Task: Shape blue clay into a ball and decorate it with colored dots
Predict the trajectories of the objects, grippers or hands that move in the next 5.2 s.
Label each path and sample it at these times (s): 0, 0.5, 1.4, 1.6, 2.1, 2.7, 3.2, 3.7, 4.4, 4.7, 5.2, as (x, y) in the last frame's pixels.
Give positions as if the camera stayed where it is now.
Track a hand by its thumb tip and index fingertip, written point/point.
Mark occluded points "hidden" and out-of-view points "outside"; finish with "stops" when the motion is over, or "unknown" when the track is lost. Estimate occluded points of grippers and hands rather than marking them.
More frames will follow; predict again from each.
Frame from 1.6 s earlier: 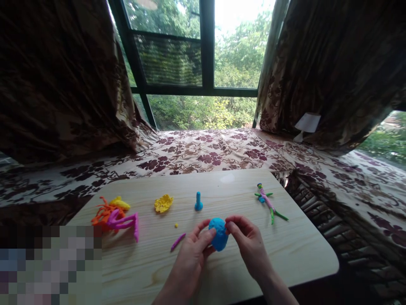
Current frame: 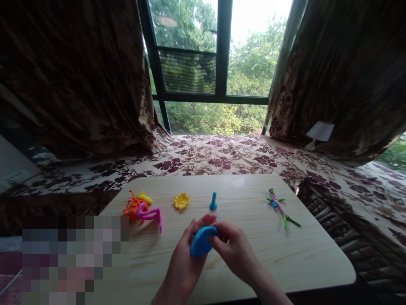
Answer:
blue clay dome: (203, 241) (207, 244) (204, 246) (209, 246) (206, 244) (206, 247) (204, 251) (201, 246) (200, 246) (203, 246) (199, 247)
left hand: (198, 224)/(207, 218) (202, 224)/(214, 217) (205, 230)/(215, 230) (208, 231)/(215, 227) (205, 233)/(216, 230) (204, 235)/(212, 231) (204, 234)/(209, 232) (199, 232)/(208, 229) (199, 233)/(209, 231) (200, 233)/(206, 229) (199, 235)/(207, 232)
right hand: (215, 233)/(211, 235) (211, 241)/(210, 250) (212, 240)/(210, 235) (211, 238)/(212, 228) (210, 242)/(209, 227) (208, 241)/(208, 227) (206, 246)/(205, 238) (206, 246)/(205, 238) (203, 247)/(201, 238) (203, 247)/(200, 233) (204, 245)/(200, 233)

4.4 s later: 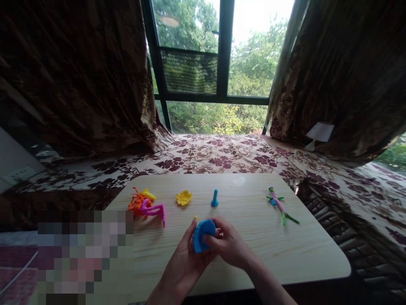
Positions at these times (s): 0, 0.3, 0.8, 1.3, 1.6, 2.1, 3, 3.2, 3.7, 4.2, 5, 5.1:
right hand: (205, 239)/(203, 231) (205, 239)/(202, 227) (207, 238)/(202, 226) (203, 239)/(201, 222) (206, 237)/(201, 228) (204, 237)/(201, 224) (205, 240)/(199, 230) (204, 238)/(200, 237) (203, 238)/(200, 227) (201, 238)/(199, 227) (202, 237)/(200, 228) (203, 236)/(201, 224)

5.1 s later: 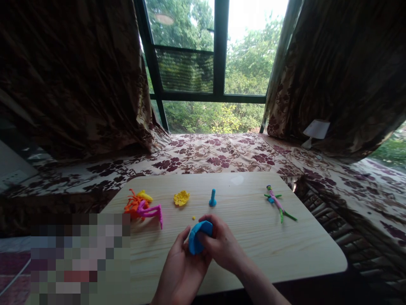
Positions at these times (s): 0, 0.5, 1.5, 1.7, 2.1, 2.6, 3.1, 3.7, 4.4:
blue clay dome: (200, 237) (202, 238) (202, 240) (201, 242) (196, 242) (198, 238) (200, 236) (196, 244) (194, 239)
right hand: (201, 236)/(199, 224) (204, 233)/(201, 222) (201, 238)/(200, 224) (200, 241)/(199, 222) (201, 242)/(198, 226) (199, 238)/(207, 213) (203, 237)/(202, 222) (198, 246)/(197, 225) (196, 240)/(203, 213)

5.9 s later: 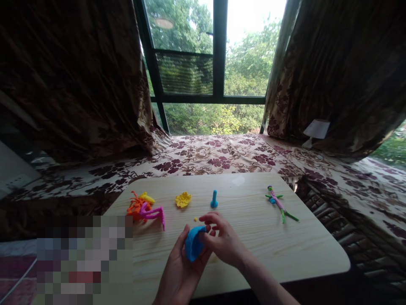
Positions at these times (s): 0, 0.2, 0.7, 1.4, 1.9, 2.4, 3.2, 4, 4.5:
blue clay dome: (195, 243) (197, 244) (195, 244) (192, 249) (190, 249) (191, 244) (197, 248) (198, 242) (196, 245)
left hand: (195, 231)/(201, 225) (196, 233)/(200, 226) (193, 235)/(200, 228) (189, 238)/(194, 227) (191, 235)/(195, 226) (191, 233)/(199, 228) (196, 235)/(202, 230) stops
right hand: (200, 239)/(199, 224) (199, 243)/(196, 227) (200, 243)/(197, 229) (192, 243)/(192, 233) (192, 246)/(190, 231) (197, 244)/(193, 233) (199, 250)/(194, 234) (199, 242)/(198, 223) (200, 236)/(197, 227)

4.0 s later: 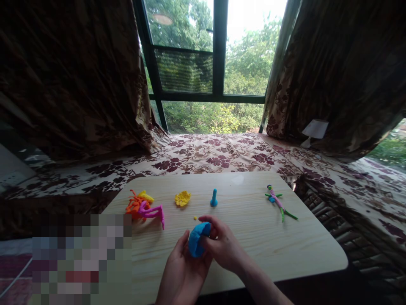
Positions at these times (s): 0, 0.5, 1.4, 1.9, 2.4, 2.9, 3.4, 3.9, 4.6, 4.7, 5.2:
blue clay dome: (199, 240) (197, 243) (195, 237) (217, 240) (195, 236) (195, 236) (202, 241) (206, 248) (230, 223) (241, 220) (243, 217)
purple clay strip: hidden hidden hidden (199, 228) (199, 228) (199, 228) (199, 228) (199, 228) (199, 228) (199, 228) (208, 229)
small purple clay dot: (220, 225) (220, 225) (220, 225) (220, 225) (220, 225) hidden hidden hidden (229, 216) hidden hidden
left hand: (195, 234)/(201, 227) (196, 234)/(203, 227) (193, 230)/(202, 223) (205, 235)/(213, 231) (194, 240)/(192, 228) (193, 237)/(194, 231) (204, 241)/(203, 232) (202, 241)/(205, 236) (197, 225)/(198, 223) (197, 230)/(194, 227) (204, 233)/(207, 234)
right hand: (199, 240)/(199, 221) (200, 235)/(198, 225) (205, 239)/(203, 221) (220, 234)/(220, 226) (241, 218)/(236, 220) (220, 222)/(219, 229) (208, 235)/(203, 239) (215, 237)/(207, 231) (236, 217)/(230, 212) (243, 209)/(238, 207) (230, 222)/(224, 220)

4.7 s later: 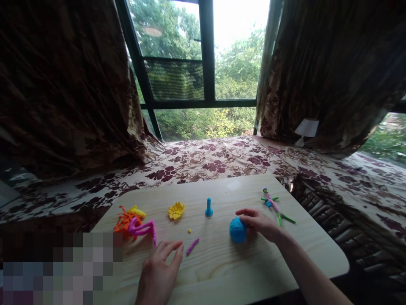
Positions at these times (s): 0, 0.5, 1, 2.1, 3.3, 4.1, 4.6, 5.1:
purple clay strip: (192, 247) (202, 245) hidden (188, 248) (185, 255) (192, 254) (189, 252) (192, 254)
left hand: (190, 246)/(188, 243) (199, 248)/(202, 249) (199, 250)/(204, 251) (191, 249)/(196, 244) (185, 254)/(189, 252) (194, 254)/(197, 258) (191, 254)/(194, 249) (194, 252)/(200, 249)
right hand: (238, 218)/(234, 216) (225, 235)/(218, 233) (203, 253)/(200, 258) (195, 250)/(192, 258) (201, 233)/(197, 239) (199, 249)/(199, 257) (210, 233)/(205, 235) (198, 254)/(196, 261)

